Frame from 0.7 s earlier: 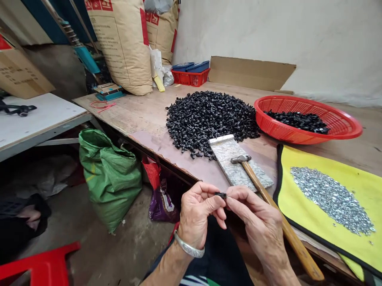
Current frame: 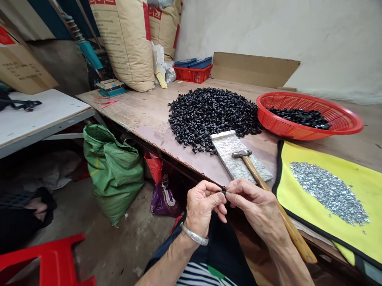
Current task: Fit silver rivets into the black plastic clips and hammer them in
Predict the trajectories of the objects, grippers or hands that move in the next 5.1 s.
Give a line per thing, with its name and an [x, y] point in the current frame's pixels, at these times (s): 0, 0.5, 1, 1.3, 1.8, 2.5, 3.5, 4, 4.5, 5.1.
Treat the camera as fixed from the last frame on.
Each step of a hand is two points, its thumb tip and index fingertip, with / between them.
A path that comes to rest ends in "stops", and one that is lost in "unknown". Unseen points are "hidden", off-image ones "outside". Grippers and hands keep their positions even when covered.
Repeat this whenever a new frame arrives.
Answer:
wooden-handled hammer: [265, 188] [265, 188] [265, 188] [265, 188] [265, 188] [265, 188] [275, 187] [268, 195] [265, 195] [295, 192]
black plastic clip: [224, 192] [221, 200] [215, 205] [217, 208] [221, 210] [219, 203] [229, 171] stops
left hand: [226, 193]/[221, 192] [224, 200]/[220, 200] [218, 205]/[215, 205] [220, 209]/[216, 209] [224, 209]/[220, 210] [220, 202]/[214, 202] [229, 170]/[225, 168] [231, 170]/[227, 169] [233, 168]/[227, 170] [231, 172]/[226, 171]
right hand: [228, 193]/[232, 201] [224, 200]/[226, 201] [218, 208]/[220, 209] [220, 210]/[223, 210] [224, 211]/[228, 211] [241, 199]/[239, 196] [269, 192]/[271, 197] [270, 200]/[266, 198] [272, 200]/[266, 199] [280, 201]/[278, 185]

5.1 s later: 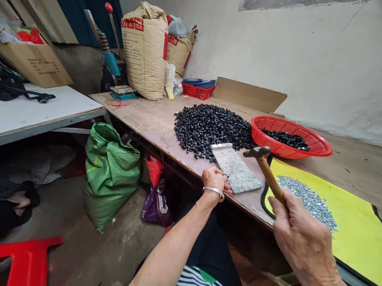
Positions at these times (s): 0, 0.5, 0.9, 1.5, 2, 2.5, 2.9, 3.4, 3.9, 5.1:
wooden-handled hammer: [279, 195] [253, 202] [257, 201] [252, 188] [257, 194] stops
black plastic clip: [226, 176] [226, 177] [227, 177] [214, 204] [208, 205] hidden hidden hidden hidden hidden
left hand: [228, 177]/[224, 176] [229, 175]/[225, 177] [229, 175]/[224, 176] [213, 205]/[212, 206] [208, 205]/[204, 206] [210, 209]/[207, 211] [198, 183]/[197, 187] [212, 161]/[212, 160] [208, 154]/[209, 155] [226, 200]/[231, 195]
right hand: [267, 201]/[266, 189] [259, 206]/[256, 201] [256, 205]/[253, 200] [241, 196]/[239, 195] [209, 211]/[207, 208] [259, 172]/[264, 177] [279, 172]/[282, 174] [226, 199]/[225, 199] [225, 198]/[226, 200] [228, 198]/[222, 192]

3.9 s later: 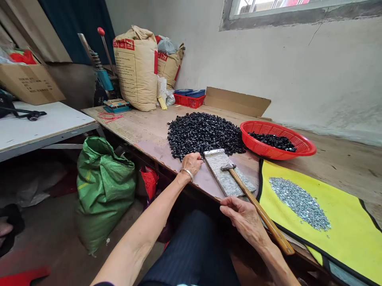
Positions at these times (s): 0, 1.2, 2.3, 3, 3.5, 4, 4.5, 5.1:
black plastic clip: hidden [218, 201] [214, 205] [216, 204] [219, 211] [215, 213] [216, 214] [219, 214]
left hand: [202, 161]/[203, 162] [220, 208]/[224, 202] [216, 205]/[211, 204] [217, 206]/[213, 203] [222, 213]/[216, 208] [221, 215]/[215, 212] stops
right hand: [221, 206]/[222, 208] [222, 206]/[216, 200] [301, 202]/[298, 206] [292, 205]/[295, 205] [229, 211]/[230, 214] [221, 212]/[222, 209] [219, 215]/[220, 213] [224, 214]/[225, 213]

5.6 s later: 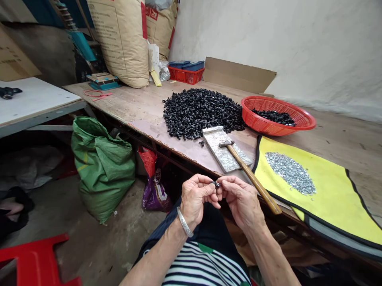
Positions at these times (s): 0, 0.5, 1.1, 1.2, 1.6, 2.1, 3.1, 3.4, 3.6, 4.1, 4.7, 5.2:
black plastic clip: [216, 185] [215, 164] [218, 154] [217, 154] [216, 154] [215, 154] [216, 155] [216, 154] [215, 155] stops
left hand: [217, 185]/[213, 182] [217, 165]/[211, 164] [218, 155]/[215, 152] [217, 156]/[215, 152] [217, 156]/[215, 153] [218, 155]/[215, 153] [219, 155]/[215, 154] [218, 155]/[215, 154] [216, 156]/[214, 154] [216, 158]/[215, 155] [216, 158]/[215, 155] [214, 157]/[210, 156]
right hand: [223, 181]/[219, 181] [246, 171]/[248, 173] [243, 167]/[249, 174] [245, 170]/[249, 176] [247, 171]/[244, 170] [247, 173]/[244, 168] [244, 171]/[244, 163] [245, 173]/[244, 163] [241, 172]/[239, 167] [243, 176]/[238, 169] [247, 173]/[248, 161] [242, 165]/[241, 166]

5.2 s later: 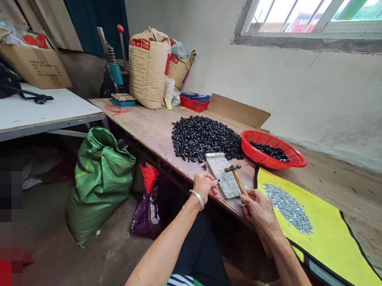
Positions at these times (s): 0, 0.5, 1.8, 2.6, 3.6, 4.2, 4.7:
black plastic clip: [217, 180] [207, 198] hidden hidden hidden hidden hidden
black plastic clip: hidden hidden hidden [206, 162] [222, 198] [216, 202] [212, 202]
left hand: [218, 181]/[215, 180] [204, 198]/[204, 200] [199, 171]/[201, 169] [207, 163]/[203, 163] [225, 200]/[218, 198] [221, 204]/[214, 202] [217, 204]/[211, 205]
right hand: [244, 193]/[242, 193] [225, 196]/[222, 200] [217, 201]/[215, 204] [291, 204]/[289, 203] [291, 200]/[289, 202] [219, 201]/[218, 200] [216, 201]/[214, 202]

